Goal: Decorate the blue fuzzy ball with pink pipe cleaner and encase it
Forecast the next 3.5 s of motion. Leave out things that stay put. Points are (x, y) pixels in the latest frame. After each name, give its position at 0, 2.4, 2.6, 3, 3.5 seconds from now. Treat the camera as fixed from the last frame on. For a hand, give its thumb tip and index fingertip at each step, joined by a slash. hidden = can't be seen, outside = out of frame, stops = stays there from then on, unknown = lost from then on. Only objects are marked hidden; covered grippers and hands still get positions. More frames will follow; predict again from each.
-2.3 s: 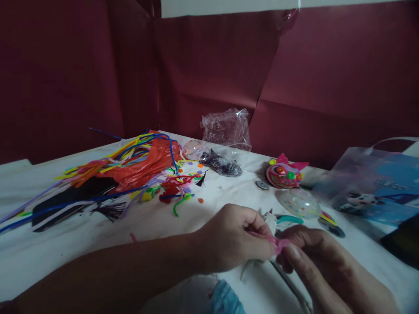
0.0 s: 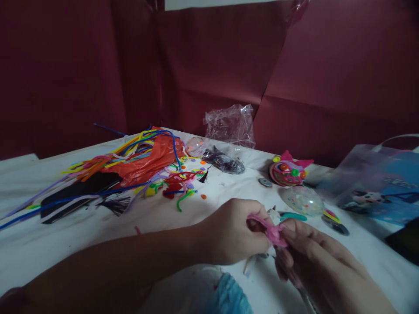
long pink pipe cleaner: (271, 230) (262, 221) (267, 226) (256, 218) (260, 215)
left hand: (276, 246)/(274, 239) (253, 194)/(252, 207) (264, 206)/(266, 224) (249, 192)/(241, 206) (234, 171)/(237, 178)

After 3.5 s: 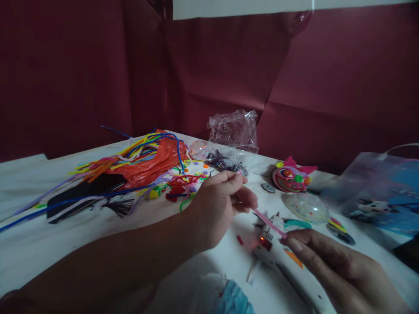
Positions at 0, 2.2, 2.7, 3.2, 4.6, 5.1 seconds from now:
long pink pipe cleaner: (267, 222) (268, 203) (259, 217) (251, 230) (285, 209) (308, 234)
left hand: (241, 176)/(244, 183) (223, 177)/(224, 180) (237, 189)/(235, 183) (287, 187)/(272, 192) (284, 215)/(293, 230) (308, 230)/(302, 240)
right hand: (288, 243)/(279, 255) (332, 241)/(325, 251) unknown

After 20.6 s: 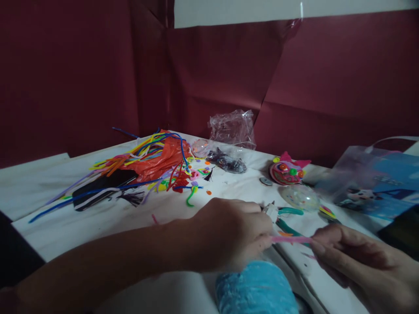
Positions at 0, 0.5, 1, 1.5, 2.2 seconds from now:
long pink pipe cleaner: (288, 240) (282, 196) (299, 205) (282, 211) (268, 220)
left hand: (269, 237)/(257, 246) (283, 215)/(271, 222) (302, 228)/(292, 224) (284, 217)/(280, 221) (268, 227)/(267, 230)

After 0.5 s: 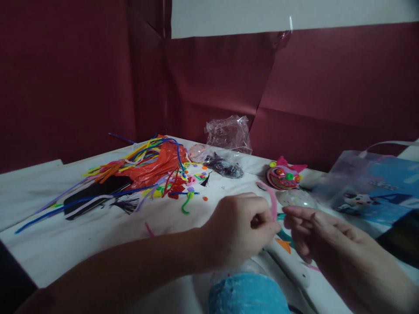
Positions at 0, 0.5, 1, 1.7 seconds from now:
long pink pipe cleaner: (273, 205) (291, 214) (274, 221) (260, 230)
left hand: (275, 225)/(263, 233) (294, 239)/(284, 234) (276, 227)/(273, 231) (261, 237)/(260, 241)
right hand: (308, 212)/(288, 209) (287, 228)/(284, 236) (289, 229)/(278, 232) (284, 245)/(279, 255)

